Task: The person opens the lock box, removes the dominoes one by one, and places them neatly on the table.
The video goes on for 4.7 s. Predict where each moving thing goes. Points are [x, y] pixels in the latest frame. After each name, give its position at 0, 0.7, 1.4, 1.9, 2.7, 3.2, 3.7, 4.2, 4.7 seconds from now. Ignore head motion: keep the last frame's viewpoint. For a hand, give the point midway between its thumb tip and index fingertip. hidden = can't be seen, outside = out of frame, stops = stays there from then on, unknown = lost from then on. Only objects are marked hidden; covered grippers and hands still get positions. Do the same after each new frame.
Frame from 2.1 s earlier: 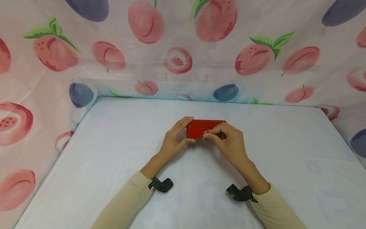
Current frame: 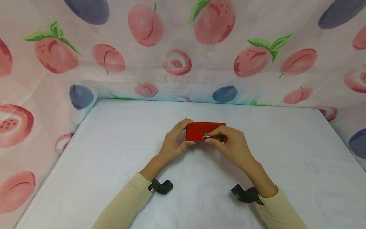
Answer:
small silver keys on a ring: [206, 137] [206, 139] [206, 141] [206, 143] [204, 149] [203, 156] stops
left hand: [195, 133] [194, 132] [195, 134] [196, 136] [198, 139] [198, 139] [195, 139] [193, 135] [190, 135]
right hand: [208, 140] [214, 138] [226, 126] [223, 129] [221, 135] [220, 137] [220, 140] stops

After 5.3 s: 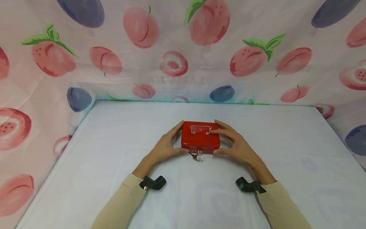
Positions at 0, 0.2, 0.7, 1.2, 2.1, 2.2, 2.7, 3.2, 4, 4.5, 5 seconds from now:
right hand: [213, 141] [214, 141] [214, 141] [216, 140] [218, 137] [218, 136] [219, 134] [220, 132] stops

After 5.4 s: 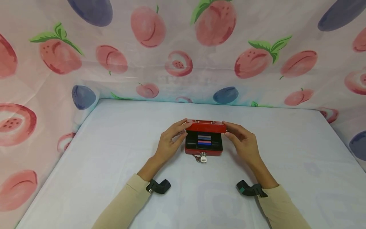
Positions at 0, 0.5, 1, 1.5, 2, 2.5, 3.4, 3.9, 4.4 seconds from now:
left hand: [189, 130] [188, 127] [188, 125] [189, 121] [189, 117] [190, 114] [191, 116] [191, 123] [190, 132]
right hand: [225, 129] [226, 128] [226, 125] [227, 120] [228, 116] [227, 115] [224, 116] stops

